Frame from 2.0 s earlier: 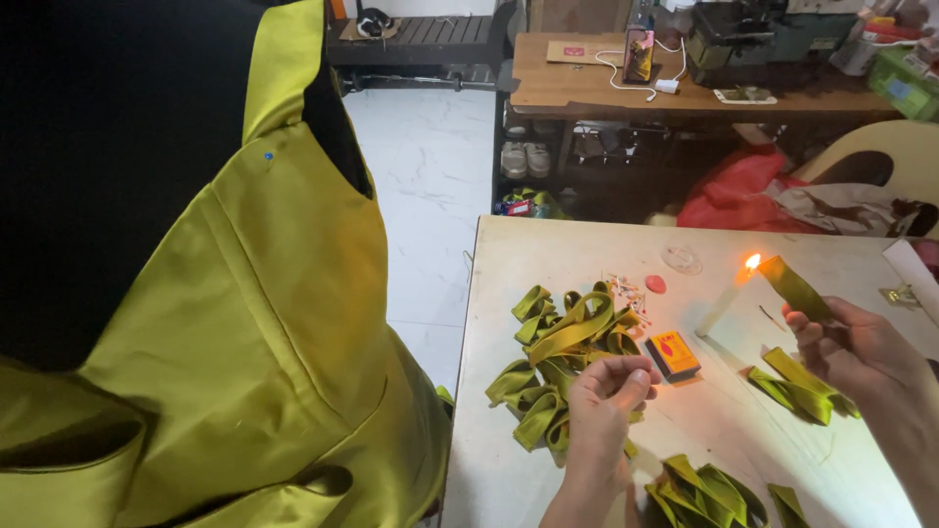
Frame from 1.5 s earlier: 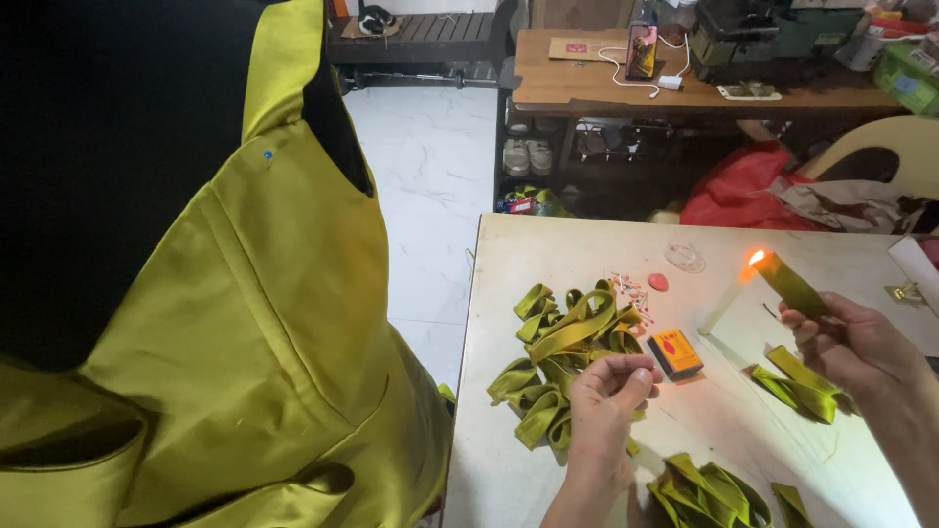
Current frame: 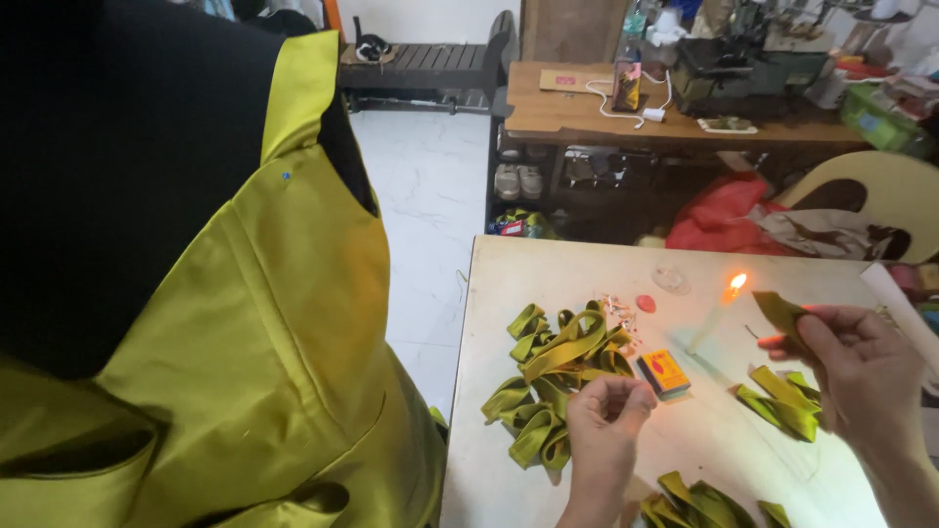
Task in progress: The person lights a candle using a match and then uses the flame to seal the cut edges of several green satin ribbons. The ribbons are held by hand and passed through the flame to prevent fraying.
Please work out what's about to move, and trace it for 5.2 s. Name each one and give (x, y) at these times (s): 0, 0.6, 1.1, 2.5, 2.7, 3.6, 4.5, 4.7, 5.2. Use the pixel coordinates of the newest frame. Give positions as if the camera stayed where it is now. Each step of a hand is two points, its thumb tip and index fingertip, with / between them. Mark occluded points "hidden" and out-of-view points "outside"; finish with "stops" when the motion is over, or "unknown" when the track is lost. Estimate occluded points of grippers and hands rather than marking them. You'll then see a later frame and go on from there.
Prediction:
green satin ribbon piece: (784, 317) (780, 314) (786, 286) (708, 398) (705, 405) (759, 391) hidden hidden hidden
green satin ribbon piece: (775, 515) (775, 515) (775, 515) (775, 515) (775, 515) (775, 515) (798, 376) (792, 316) (765, 293)
left hand: (650, 388)/(650, 394) (653, 391)/(653, 393) (653, 392)/(653, 392) (682, 420)/(685, 374) (672, 407)/(674, 370) (680, 413)/(672, 387) (670, 412)/(671, 397) stops
right hand: (806, 316)/(806, 318) (800, 317)/(801, 318) (795, 307)/(807, 318) (728, 427)/(734, 423) (725, 434)/(731, 431) (788, 415)/(790, 412) (817, 397)/(825, 376) (805, 332)/(812, 325) (776, 308)/(789, 309)

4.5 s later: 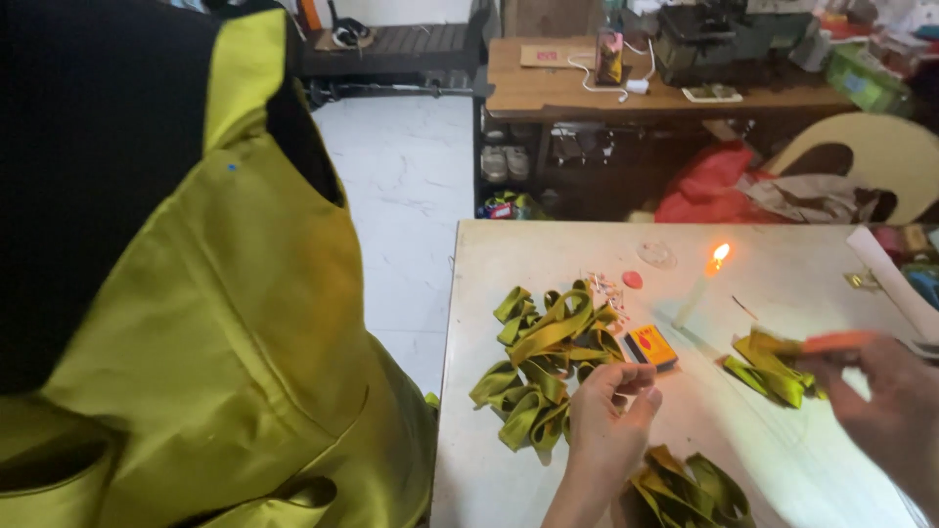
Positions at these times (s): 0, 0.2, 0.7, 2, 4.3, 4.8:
green satin ribbon piece: (778, 348) (769, 288) (743, 265) (767, 252) (761, 263) (749, 265)
right hand: (802, 365)/(810, 345) (789, 301)/(795, 294) (759, 278)/(772, 279) (774, 265)/(790, 278) (758, 283)/(760, 268) (741, 292)/(748, 272)

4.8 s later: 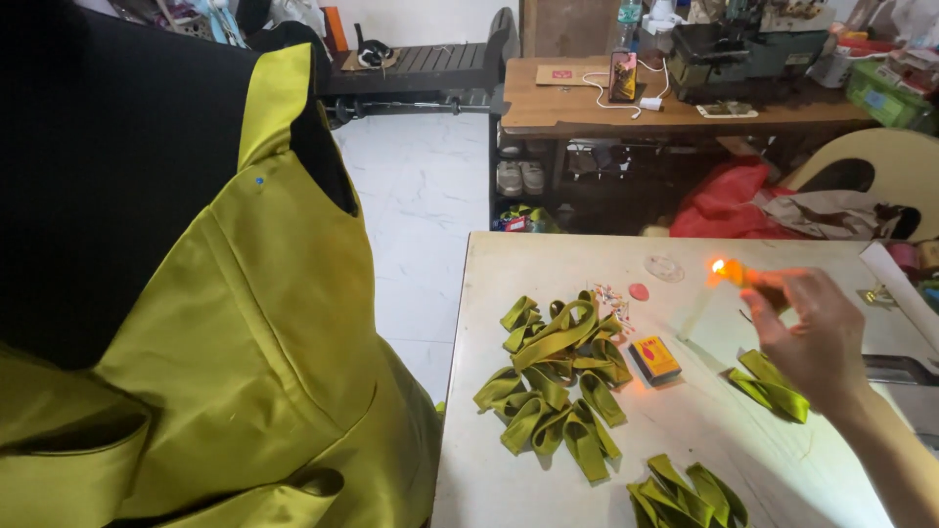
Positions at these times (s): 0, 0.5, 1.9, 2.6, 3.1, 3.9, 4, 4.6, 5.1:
green satin ribbon piece: (741, 274) (725, 358) (710, 380) (716, 373) (773, 359) stops
green satin ribbon piece: hidden hidden hidden hidden (715, 495) (757, 273) (757, 268) (761, 262) (759, 259)
right hand: (740, 302)/(746, 283) (743, 381)/(750, 358) (721, 403)/(729, 387) (733, 396)/(740, 374) (742, 506)/(735, 491) (773, 276)/(779, 262) (773, 273)/(775, 257) stops

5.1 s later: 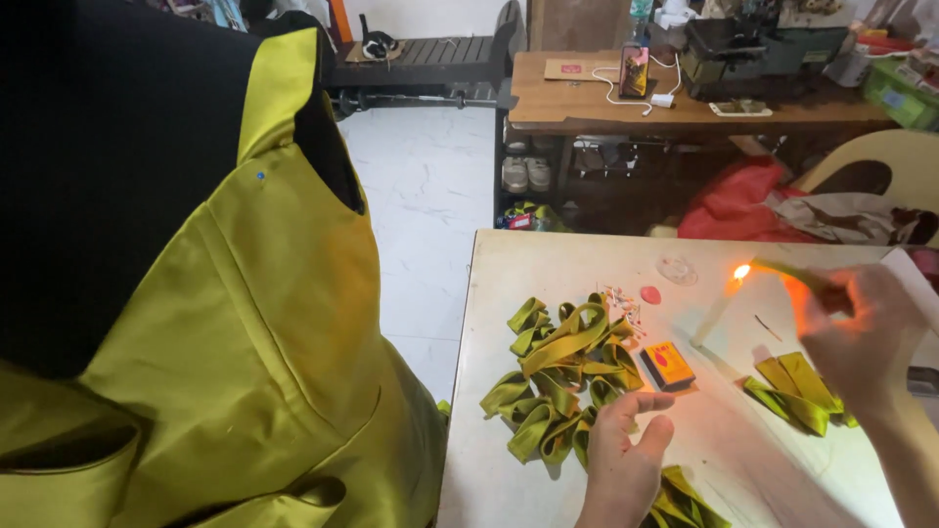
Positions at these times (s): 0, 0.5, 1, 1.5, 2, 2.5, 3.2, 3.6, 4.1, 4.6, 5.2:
green satin ribbon piece: (788, 273) (738, 380) (693, 425) (690, 413) (695, 411) (767, 289) (753, 350) (711, 423) (718, 409) (778, 272) (790, 272)
left hand: (662, 421)/(672, 405) (681, 418)/(677, 396) (671, 409)/(668, 407) (663, 402)/(663, 407) (669, 404)/(673, 402) (633, 390)/(644, 393) (651, 398)/(657, 394) (685, 417)/(683, 399) (668, 421)/(670, 375) (655, 415)/(659, 391) (652, 417)/(660, 397)
right hand: (799, 283)/(808, 278) (761, 375)/(756, 379) (695, 457)/(691, 419) (710, 440)/(706, 420) (730, 430)/(723, 410) (780, 296)/(789, 290) (775, 363)/(765, 351) (727, 421)/(724, 433) (734, 414)/(718, 418) (795, 289)/(798, 313) (807, 288)/(799, 304)

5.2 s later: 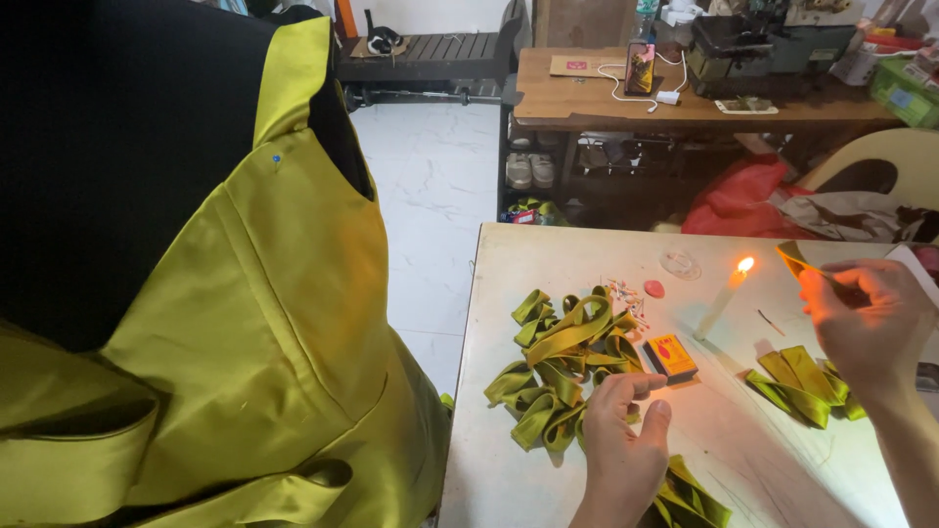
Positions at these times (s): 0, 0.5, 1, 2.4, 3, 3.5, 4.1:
green satin ribbon piece: (797, 263) (778, 276) (759, 292) (721, 431) (727, 430) (793, 324) (793, 324)
left hand: (661, 402)/(668, 382) (663, 403)/(671, 386) (666, 405)/(674, 389) (690, 423)/(687, 411) (690, 417)/(690, 409) (628, 376)/(626, 372) (635, 377)/(635, 376)
right hand: (814, 277)/(806, 293) (789, 295)/(796, 296) (779, 304)/(785, 300) (743, 447)/(733, 430) (745, 448)/(734, 433) (822, 359)/(828, 340) (774, 391)/(773, 385)

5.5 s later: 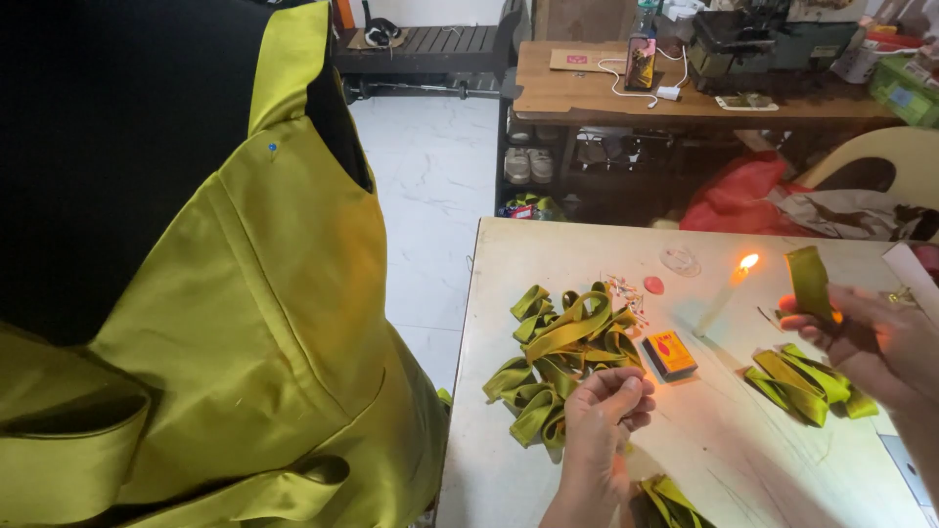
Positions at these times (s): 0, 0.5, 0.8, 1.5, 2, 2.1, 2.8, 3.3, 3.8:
green satin ribbon piece: (810, 285) (690, 400) (679, 394) (789, 283) (775, 281) (771, 284) (788, 280) (735, 383) (720, 396)
left hand: (639, 378)/(639, 376) (692, 405)/(685, 402) (682, 399)/(675, 400) (673, 397)/(680, 388) (671, 401)/(678, 391) (671, 402)/(679, 392) (671, 401)/(678, 393) (692, 401)/(691, 389) (683, 399)/(673, 386)
right hand: (828, 291)/(804, 296) (707, 406)/(675, 395) (684, 439)/(703, 400) (786, 304)/(801, 286) (771, 309)/(783, 288) (769, 307)/(782, 285) (785, 303)/(801, 288) (732, 414)/(760, 388) (720, 414)/(739, 409)

